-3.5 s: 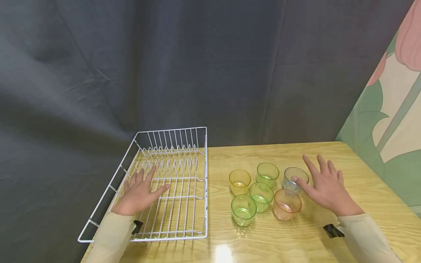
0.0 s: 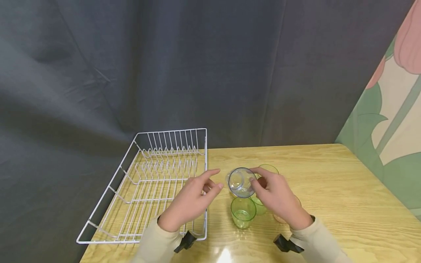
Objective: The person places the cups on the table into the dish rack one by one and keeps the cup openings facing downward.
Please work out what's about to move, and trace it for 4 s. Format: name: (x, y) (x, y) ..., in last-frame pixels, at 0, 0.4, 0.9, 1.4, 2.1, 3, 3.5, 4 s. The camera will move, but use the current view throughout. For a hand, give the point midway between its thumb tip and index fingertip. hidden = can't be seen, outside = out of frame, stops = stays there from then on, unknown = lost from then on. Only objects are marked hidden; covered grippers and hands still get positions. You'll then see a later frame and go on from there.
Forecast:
blue transparent cup: (241, 182) (236, 184) (236, 184) (235, 184) (231, 188) (228, 192) (226, 194) (207, 187)
left hand: (227, 177) (232, 178) (234, 180) (236, 182) (230, 180) (231, 184) (233, 185) (210, 180)
right hand: (253, 174) (248, 177) (251, 170) (246, 176) (242, 181) (237, 188) (235, 189) (241, 186)

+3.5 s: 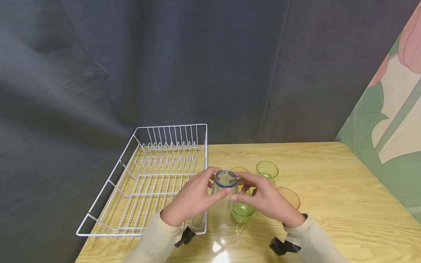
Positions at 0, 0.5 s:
blue transparent cup: (225, 190) (207, 183)
left hand: (233, 181) (209, 176)

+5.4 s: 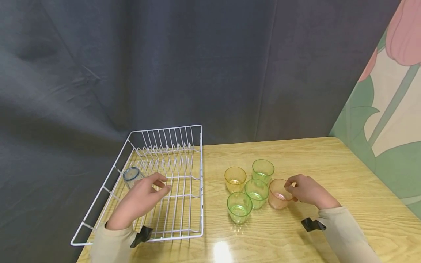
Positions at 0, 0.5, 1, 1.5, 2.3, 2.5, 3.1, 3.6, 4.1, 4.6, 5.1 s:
pink transparent cup: (280, 194) (279, 190) (281, 181) (278, 173) (254, 176) (247, 178) (235, 182) (232, 184) (230, 183) (227, 184) (227, 184)
left hand: (174, 183) (177, 180) (182, 178) (191, 181) (219, 184) (224, 186) (228, 185) (228, 188) (229, 186) (227, 181) (228, 180)
right hand: (291, 188) (290, 184) (294, 178) (290, 167) (266, 170) (259, 171) (247, 174) (248, 174) (243, 178) (239, 182) (237, 186)

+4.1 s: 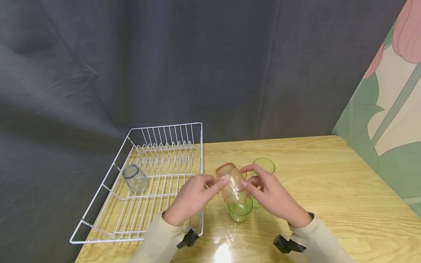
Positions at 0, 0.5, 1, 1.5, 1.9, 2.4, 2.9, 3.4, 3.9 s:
pink transparent cup: (232, 183) (229, 183) (228, 183) (228, 184) (226, 185) (225, 185) (224, 183) (219, 182) (195, 171)
left hand: (230, 185) (228, 180) (229, 179) (232, 178) (232, 178) (231, 179) (230, 178) (223, 177) (199, 166)
right hand: (245, 177) (240, 181) (238, 185) (237, 187) (236, 189) (235, 187) (237, 185) (236, 188) (242, 187)

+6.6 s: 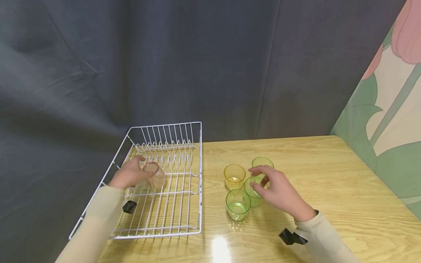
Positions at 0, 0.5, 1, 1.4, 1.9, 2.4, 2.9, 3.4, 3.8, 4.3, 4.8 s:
green transparent cup: (255, 191) (255, 191) (255, 191) (255, 191) (255, 191) (255, 192) (255, 191) (256, 188) (255, 187) (255, 183) (250, 175)
left hand: (155, 164) (157, 160) (171, 168) (183, 171) (186, 171) (189, 174) (191, 176) (194, 178) (196, 179) (202, 181) (213, 185)
right hand: (255, 179) (265, 179) (266, 185) (265, 186) (264, 187) (265, 188) (266, 188) (267, 182) (267, 180) (268, 179) (262, 169)

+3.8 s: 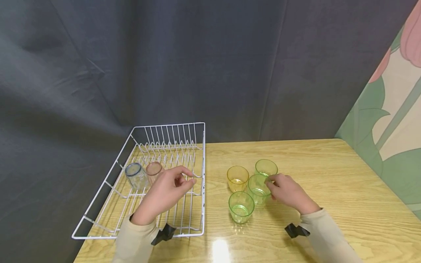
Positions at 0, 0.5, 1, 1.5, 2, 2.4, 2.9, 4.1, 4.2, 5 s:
green transparent cup: (259, 189) (259, 185) (254, 177) (243, 179) (235, 186) (235, 188) (233, 186) (230, 190) stops
left hand: (199, 180) (205, 182) (216, 186) (224, 192) (225, 188) (224, 189) (230, 182) (231, 180) (232, 180) (233, 184)
right hand: (270, 182) (272, 182) (266, 171) (253, 171) (245, 178) (249, 175) (244, 178) (241, 189) stops

